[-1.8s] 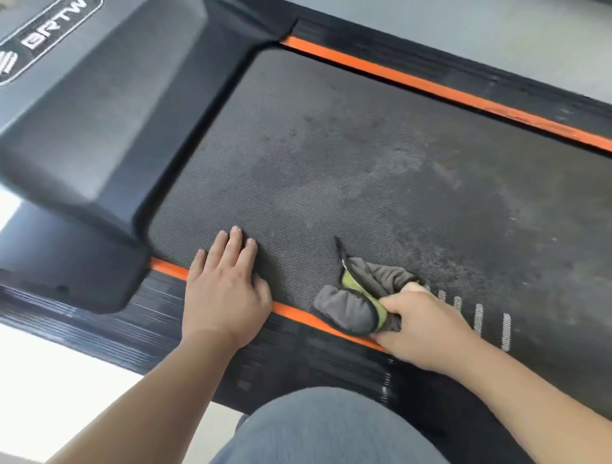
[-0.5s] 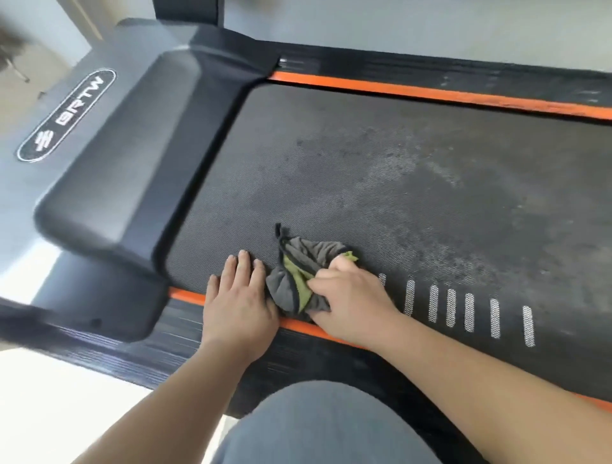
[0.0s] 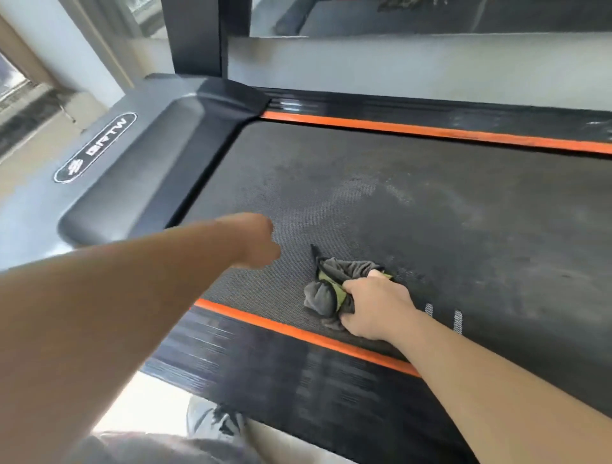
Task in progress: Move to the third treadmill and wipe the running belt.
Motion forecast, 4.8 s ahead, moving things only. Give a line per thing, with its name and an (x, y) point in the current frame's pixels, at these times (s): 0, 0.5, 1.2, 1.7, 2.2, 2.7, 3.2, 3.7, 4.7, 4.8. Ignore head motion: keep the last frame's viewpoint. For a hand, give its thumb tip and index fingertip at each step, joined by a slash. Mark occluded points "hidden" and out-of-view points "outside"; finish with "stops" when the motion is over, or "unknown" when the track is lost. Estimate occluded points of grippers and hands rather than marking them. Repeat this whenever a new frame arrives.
gray and green cleaning cloth: (337, 287) (418, 245) (318, 272) (315, 275) (316, 282) (309, 287) (322, 274) (345, 260) (393, 245) (322, 259)
left hand: (276, 249)/(267, 233) (307, 306)/(292, 272) (304, 307)/(293, 277) (306, 303)/(293, 268) (305, 304)/(294, 271) (306, 304)/(293, 265) (305, 304)/(292, 264) (305, 302)/(291, 264) (304, 304)/(290, 268) (306, 305)/(291, 270)
right hand: (338, 309)/(342, 297) (395, 259)/(411, 264) (317, 313)/(333, 293) (316, 302)/(331, 290) (320, 304)/(334, 290) (312, 319)/(326, 308) (317, 306)/(329, 300) (336, 291)/(350, 286) (376, 262)/(392, 260) (316, 289)/(330, 279)

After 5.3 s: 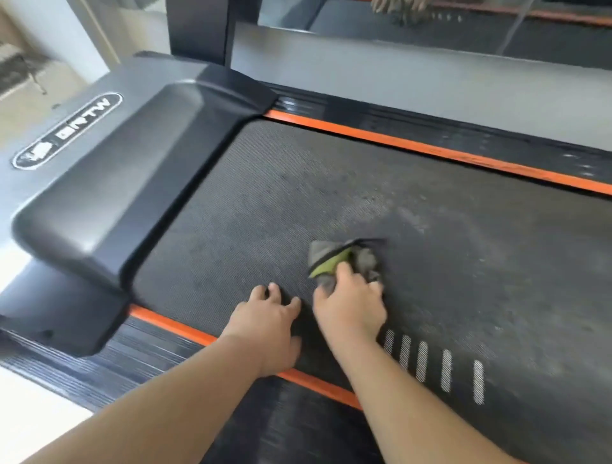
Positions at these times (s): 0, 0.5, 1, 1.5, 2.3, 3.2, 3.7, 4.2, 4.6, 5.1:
gray and green cleaning cloth: (340, 260) (345, 221) (315, 236) (299, 254) (239, 290) (258, 291) (281, 306) (226, 280) (255, 268) (273, 296)
left hand: (300, 335)/(296, 300) (269, 292)/(241, 227) (251, 308)/(243, 232) (229, 316)/(241, 233) (216, 286)/(239, 240) (293, 323)/(280, 306) (307, 341)/(302, 323) (250, 295)/(250, 288) (239, 293)/(241, 280) (275, 281)/(255, 289)
right hand: (325, 278)/(339, 272) (332, 236)/(344, 232) (308, 252)/(319, 247) (302, 271)/(315, 273) (227, 334)/(245, 311) (339, 359)/(344, 279) (345, 354)/(343, 279) (337, 362)/(342, 281) stops

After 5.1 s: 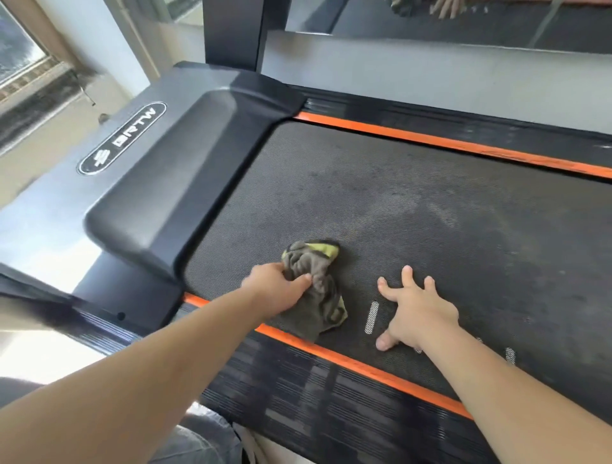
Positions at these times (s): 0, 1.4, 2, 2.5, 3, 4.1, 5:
gray and green cleaning cloth: (314, 285) (347, 308) (359, 311) (364, 311) (369, 325) (370, 326) (321, 211)
left hand: (316, 271)/(296, 279) (355, 341)/(348, 287) (363, 342)/(354, 312) (373, 337)/(360, 310) (347, 346)/(363, 316) (348, 341)/(367, 306) (318, 222)/(315, 205)
right hand: (374, 347)/(376, 272) (409, 323)/(377, 270) (390, 332)/(376, 270) (396, 332)/(378, 268) (413, 322)/(378, 270) (406, 329)/(378, 271) (374, 263)/(377, 204)

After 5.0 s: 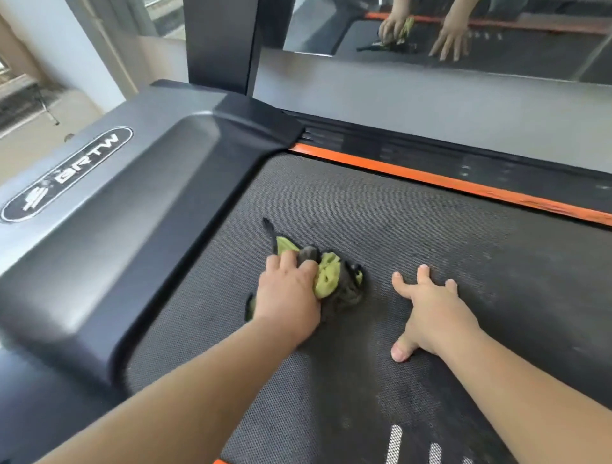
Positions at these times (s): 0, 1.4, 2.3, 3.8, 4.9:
gray and green cleaning cloth: (320, 277) (355, 295) (353, 242) (343, 279) (304, 241)
left hand: (315, 294)/(313, 268) (340, 319)/(348, 300) (349, 260)/(352, 241) (331, 299)/(347, 258) (285, 256)/(297, 226)
right hand: (392, 358)/(393, 268) (391, 337)/(399, 270) (391, 352)/(402, 265) (339, 334)/(366, 249) (322, 334)/(352, 249)

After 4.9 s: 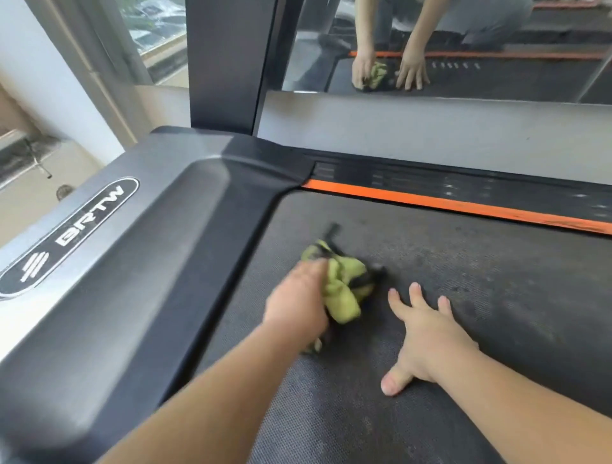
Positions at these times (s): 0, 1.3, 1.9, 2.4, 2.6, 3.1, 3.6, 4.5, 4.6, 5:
gray and green cleaning cloth: (338, 285) (372, 348) (321, 289) (349, 285) (369, 299) (365, 285) (377, 294) (347, 254) (355, 251) (488, 320)
left hand: (320, 304)/(328, 269) (357, 377)/(380, 329) (308, 314)/(313, 273) (342, 304)/(346, 261) (343, 307)/(362, 265) (350, 305)/(362, 264) (355, 307)/(370, 264) (330, 281)/(323, 243) (347, 277)/(336, 243) (463, 339)/(483, 300)
right hand: (380, 395)/(391, 290) (386, 351)/(392, 282) (383, 393)/(389, 287) (380, 392)/(396, 288) (381, 392)/(394, 296) (380, 393)/(398, 290) (382, 394)/(397, 302) (406, 385)/(401, 277) (444, 358)/(440, 257) (492, 339)/(488, 262)

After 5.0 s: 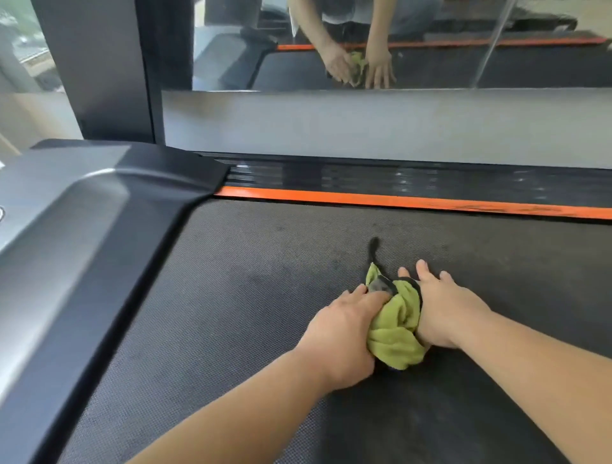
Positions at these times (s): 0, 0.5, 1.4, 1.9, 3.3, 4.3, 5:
gray and green cleaning cloth: (394, 320) (393, 312) (344, 265) (378, 285) (256, 245) (338, 221) (269, 275)
left hand: (371, 343)/(390, 299) (365, 324)/(391, 282) (322, 284)/(329, 247) (370, 324)/(367, 258) (266, 360)/(225, 265) (267, 360)/(225, 265) (157, 302)/(171, 262)
right hand: (406, 336)/(400, 256) (407, 354)/(409, 262) (400, 363)/(401, 263) (396, 364)/(400, 267) (243, 258)/(239, 229) (338, 229)/(347, 205) (257, 294)/(275, 263)

